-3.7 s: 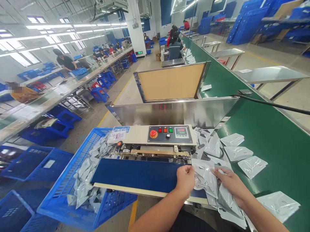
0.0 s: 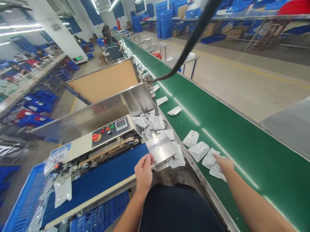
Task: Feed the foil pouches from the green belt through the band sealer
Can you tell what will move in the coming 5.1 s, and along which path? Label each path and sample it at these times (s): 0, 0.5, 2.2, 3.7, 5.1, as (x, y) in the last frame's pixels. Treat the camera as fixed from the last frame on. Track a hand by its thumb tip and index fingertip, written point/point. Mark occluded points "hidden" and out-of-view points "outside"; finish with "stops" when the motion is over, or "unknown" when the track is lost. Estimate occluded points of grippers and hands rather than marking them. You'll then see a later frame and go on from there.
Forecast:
white foil pouch: (219, 171) (204, 169) (103, 172) hidden hidden
white foil pouch: (211, 159) (196, 161) (139, 156) hidden hidden
white foil pouch: (199, 151) (185, 154) hidden (101, 175) hidden
white foil pouch: (191, 138) (181, 147) hidden (130, 161) (89, 175)
white foil pouch: (175, 111) (175, 111) (175, 111) (175, 111) (251, 224)
left hand: (149, 155)/(150, 155) (128, 173)/(133, 171) (138, 154)/(146, 154) (142, 152)/(144, 161) (109, 165)/(111, 162)
right hand: (216, 154)/(221, 157) (207, 148)/(208, 151) unknown

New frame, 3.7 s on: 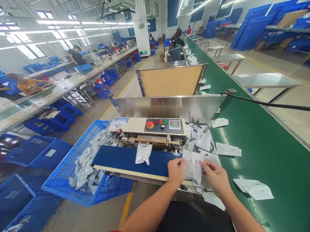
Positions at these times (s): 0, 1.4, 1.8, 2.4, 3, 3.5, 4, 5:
white foil pouch: (194, 166) (141, 149) (141, 149) hidden hidden hidden hidden hidden
white foil pouch: (253, 189) outside outside (244, 162) (197, 164) (171, 156) stops
white foil pouch: (228, 150) (228, 150) (280, 220) (252, 167) (211, 172) (192, 163) (193, 164) (175, 154)
white foil pouch: (220, 122) (220, 122) (220, 122) (258, 168) (220, 171) (199, 167) (205, 172) (195, 170)
left hand: (186, 159)/(186, 168) (157, 151)/(156, 149) (162, 154)/(161, 153) (163, 167)/(162, 167) (190, 151)/(189, 163) (164, 151)/(165, 153) (191, 161)/(195, 159) (167, 149)/(169, 152)
right hand: (199, 160)/(200, 165) outside (279, 212)/(275, 216) (247, 167)/(244, 166) (203, 156)/(206, 163) (188, 150)/(191, 157) (202, 152)/(199, 153) (187, 150)/(190, 156)

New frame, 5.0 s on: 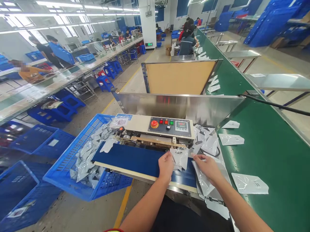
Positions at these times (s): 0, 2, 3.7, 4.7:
white foil pouch: (204, 180) (144, 150) hidden hidden
white foil pouch: (249, 184) (263, 206) (153, 152) (153, 152)
white foil pouch: (231, 139) (231, 139) hidden (183, 157)
left hand: (171, 151)/(172, 154) (150, 163)/(149, 162) (185, 164)/(186, 162) (174, 149)/(175, 156)
right hand: (193, 154)/(195, 160) (264, 193)/(263, 200) unknown

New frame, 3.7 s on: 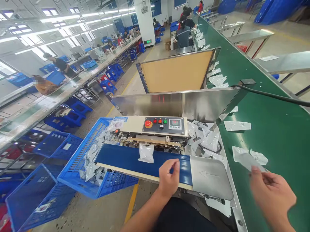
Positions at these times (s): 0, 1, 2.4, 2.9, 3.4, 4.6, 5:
white foil pouch: hidden (176, 157) (116, 148) hidden hidden hidden hidden
white foil pouch: (252, 155) (252, 155) (252, 155) (252, 155) (277, 215) (165, 156) (165, 156)
white foil pouch: hidden hidden (195, 166) (169, 157) (146, 153) hidden hidden
white foil pouch: (237, 126) (237, 126) (237, 126) (237, 126) (237, 126) (237, 126) (263, 172)
left hand: (177, 163)/(180, 161) (169, 148)/(172, 155) (189, 155)/(187, 167) (163, 149)/(165, 152) (161, 161)/(163, 159) (154, 153)/(154, 152) (163, 162)/(165, 161)

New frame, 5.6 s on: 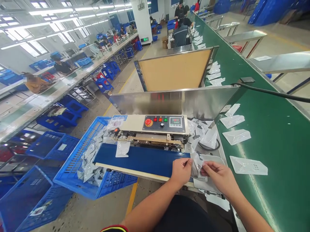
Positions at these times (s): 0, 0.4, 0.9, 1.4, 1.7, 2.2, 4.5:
white foil pouch: (196, 164) (179, 156) (154, 153) (154, 153) (154, 153) (154, 153) hidden
white foil pouch: hidden hidden (195, 145) (199, 167) (196, 165) (172, 155) hidden
white foil pouch: hidden hidden hidden hidden hidden (193, 144) (130, 149)
white foil pouch: (236, 136) (236, 136) (236, 136) (236, 136) (236, 136) (236, 136) (254, 168)
white foil pouch: (232, 121) (232, 121) (232, 121) (232, 121) (232, 121) (232, 121) (257, 184)
left hand: (192, 158)/(193, 166) (175, 147)/(176, 155) (159, 160)/(163, 159) (196, 160)/(198, 168) (190, 155)/(190, 166) (160, 151)/(161, 154) (188, 166)/(187, 162)
right hand: (203, 162)/(203, 164) (190, 148)/(192, 153) (199, 143)/(202, 146) (205, 163)/(203, 161) (202, 160)/(203, 166) (194, 142)/(198, 148) (257, 166)/(260, 170)

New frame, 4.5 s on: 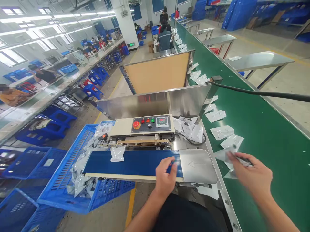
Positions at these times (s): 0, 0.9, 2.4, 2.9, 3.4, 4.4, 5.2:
white foil pouch: (226, 155) (165, 153) (99, 155) (99, 155) hidden hidden hidden
white foil pouch: (233, 169) (193, 165) (166, 154) (143, 152) (143, 152) hidden hidden
white foil pouch: hidden (242, 177) (242, 177) (270, 223) (273, 181) (164, 156) (112, 156)
white foil pouch: (232, 142) (232, 142) (232, 142) (232, 142) (264, 194) (190, 167) (176, 163)
left hand: (175, 163)/(175, 159) (169, 145)/(169, 151) (161, 147)/(163, 151) (134, 162)/(134, 159) (156, 164)/(157, 162) unknown
right hand: (234, 153)/(239, 157) (182, 146)/(184, 149) (172, 148)/(175, 153) (275, 200)/(273, 201) (262, 174)/(264, 177) (181, 148)/(186, 152) (181, 157)/(183, 159)

